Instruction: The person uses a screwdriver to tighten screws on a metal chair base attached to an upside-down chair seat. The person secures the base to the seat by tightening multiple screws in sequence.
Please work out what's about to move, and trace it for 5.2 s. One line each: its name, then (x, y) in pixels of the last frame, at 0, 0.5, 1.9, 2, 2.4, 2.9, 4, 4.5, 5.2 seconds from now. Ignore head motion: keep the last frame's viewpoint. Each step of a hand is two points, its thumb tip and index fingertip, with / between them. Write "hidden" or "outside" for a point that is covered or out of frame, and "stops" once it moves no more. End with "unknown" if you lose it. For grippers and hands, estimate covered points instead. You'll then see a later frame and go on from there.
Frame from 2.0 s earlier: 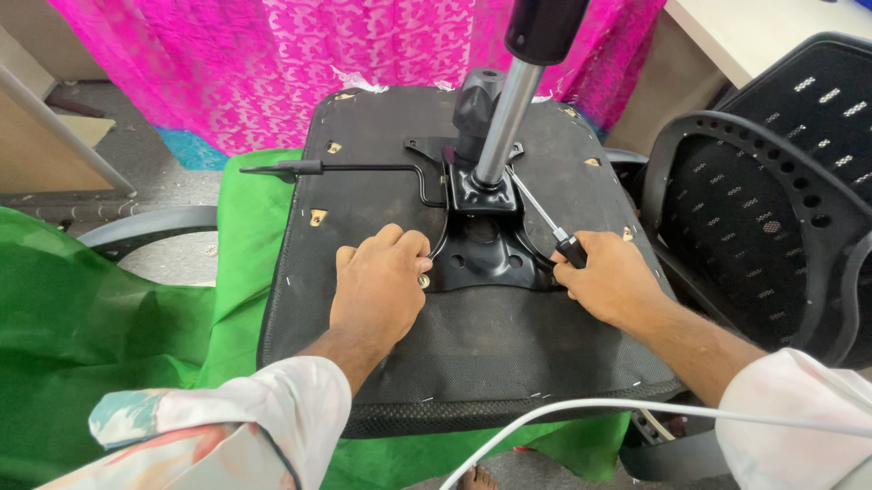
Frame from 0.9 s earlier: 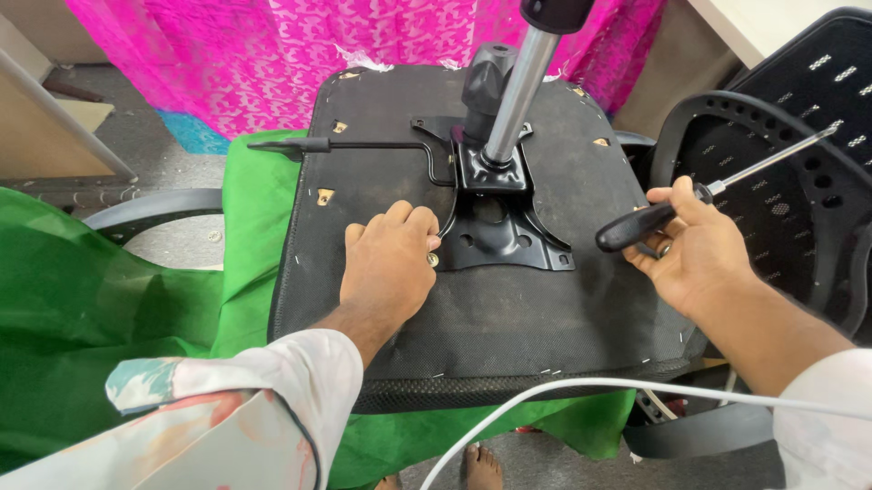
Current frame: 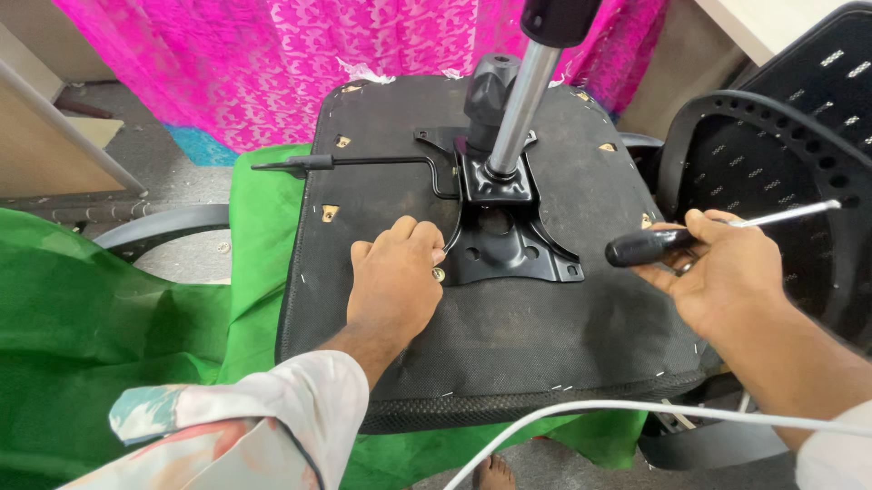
black-handled screwdriver: (708, 231) (680, 284) (618, 205) (612, 203) (606, 206) (573, 222) (670, 212) (647, 211) (630, 202)
right hand: (700, 219)/(699, 211) (694, 317)/(669, 275) (601, 140)/(598, 144) (586, 126)/(586, 130) (579, 135)/(577, 139) (526, 146)/(526, 144) (734, 125)/(736, 135) (677, 124)/(681, 131) (616, 117)/(622, 116)

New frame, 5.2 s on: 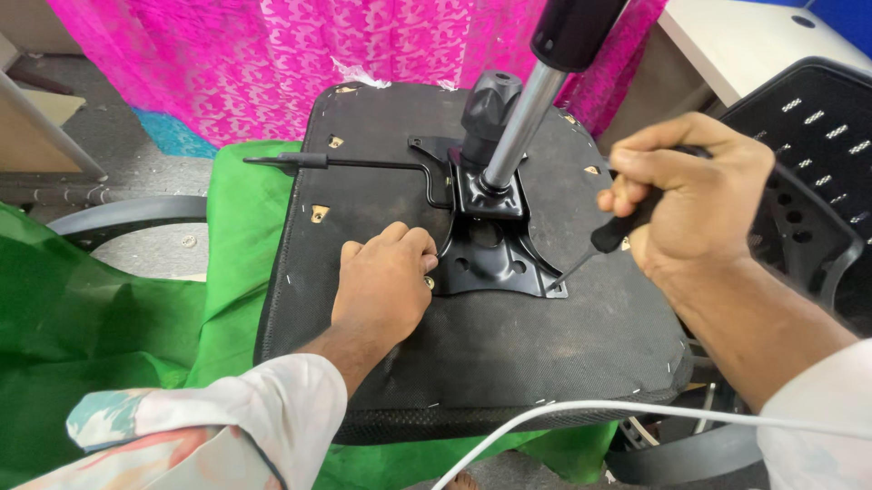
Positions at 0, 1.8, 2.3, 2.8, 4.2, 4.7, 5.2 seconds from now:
black-handled screwdriver: (617, 229) outside outside outside outside outside outside
left hand: (429, 263)/(427, 262) (421, 249)/(422, 247) outside/(801, 481) outside outside outside outside
right hand: (610, 146)/(617, 145) outside outside outside outside outside outside

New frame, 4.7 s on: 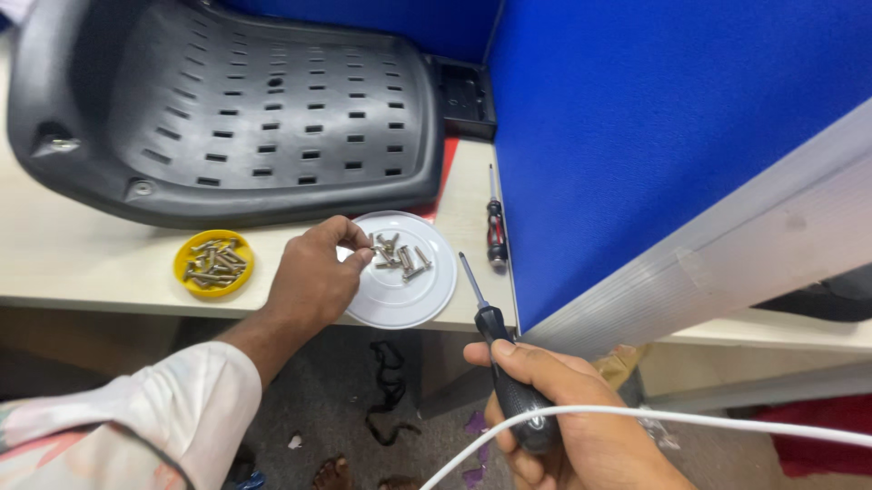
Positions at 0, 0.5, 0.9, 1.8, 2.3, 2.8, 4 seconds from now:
black-handled screwdriver: (500, 346) (235, 444) outside outside outside outside hidden
metal screw: (373, 248) (32, 410) outside hidden outside outside outside
left hand: (367, 253)/(360, 249) (10, 423)/(33, 387) outside unknown
right hand: (501, 341)/(478, 357) outside/(262, 473) outside outside outside outside unknown

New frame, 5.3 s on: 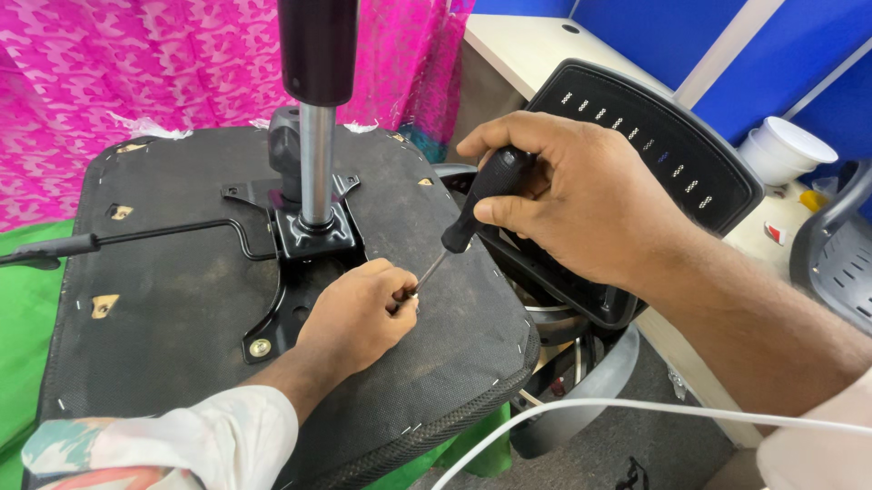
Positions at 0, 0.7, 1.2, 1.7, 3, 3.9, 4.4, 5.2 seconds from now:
black-handled screwdriver: (466, 225) (462, 221) (465, 221) (472, 232) (476, 214) (465, 220) (511, 204) (490, 226)
left hand: (415, 304)/(413, 293) (413, 302)/(413, 291) (424, 303)/(396, 295) (423, 305)/(405, 297) (428, 296)/(403, 294) (424, 297)/(408, 295) (400, 298)/(420, 291) (417, 299)/(429, 283)
right hand: (470, 208)/(459, 152) (465, 185)/(482, 166) (497, 206)/(468, 166) (469, 200)/(480, 184) (507, 197)/(483, 173) (455, 184)/(477, 168) (522, 165)/(534, 161) (496, 209)/(492, 183)

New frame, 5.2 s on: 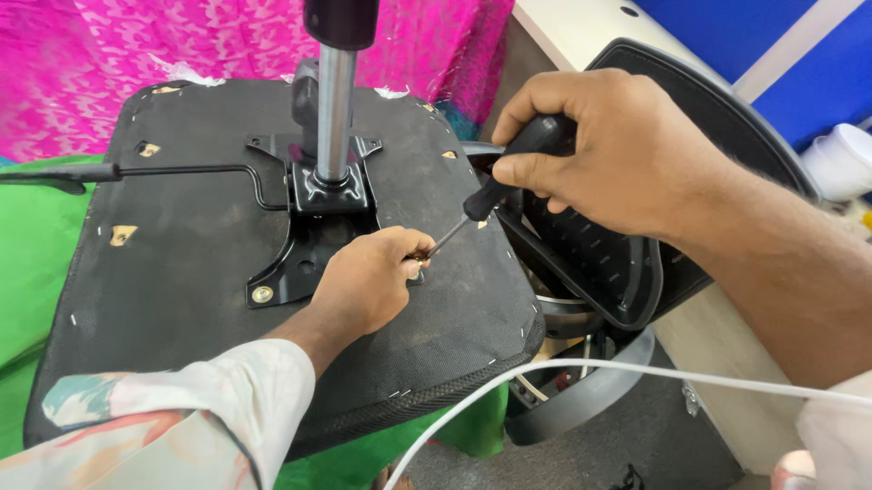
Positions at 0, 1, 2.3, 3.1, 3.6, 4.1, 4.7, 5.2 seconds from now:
right hand: (498, 176)/(497, 150) (501, 187)/(492, 158) (506, 190)/(501, 159) (503, 153)/(524, 169) (514, 171)/(517, 148) (503, 200)/(488, 161) (515, 193)/(529, 169) (482, 150)/(532, 169)

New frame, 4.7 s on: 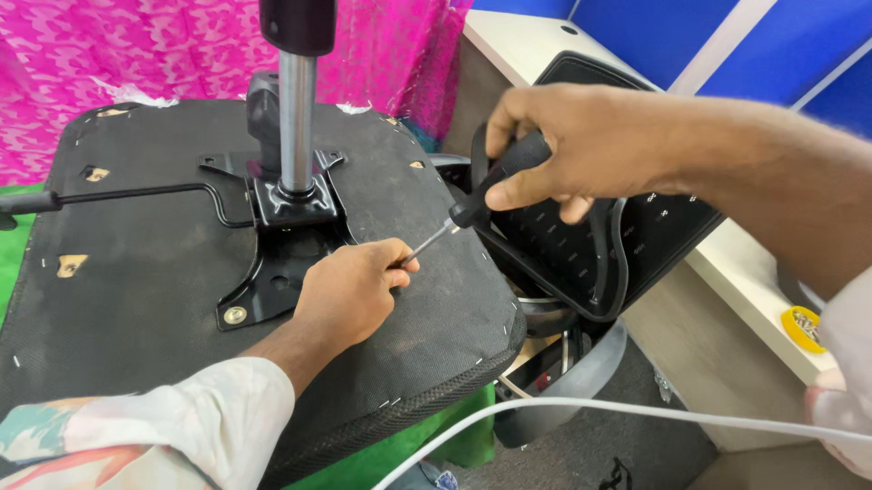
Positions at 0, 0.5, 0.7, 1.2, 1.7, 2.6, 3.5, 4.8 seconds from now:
black-handled screwdriver: (477, 204) (469, 204) (459, 202) (543, 235) (491, 223) (434, 240) (420, 243) (415, 247)
left hand: (402, 274)/(408, 269) (400, 275)/(409, 269) (397, 272)/(404, 256) (299, 273)/(272, 246) (284, 264)/(269, 250) (284, 264)/(271, 257) stops
right hand: (493, 192)/(505, 169) (458, 152)/(508, 169) (481, 155)/(508, 167) (520, 264)/(517, 258) (456, 238)/(467, 232) (421, 272)/(408, 270) (403, 291)/(405, 273) (402, 286)/(411, 264)

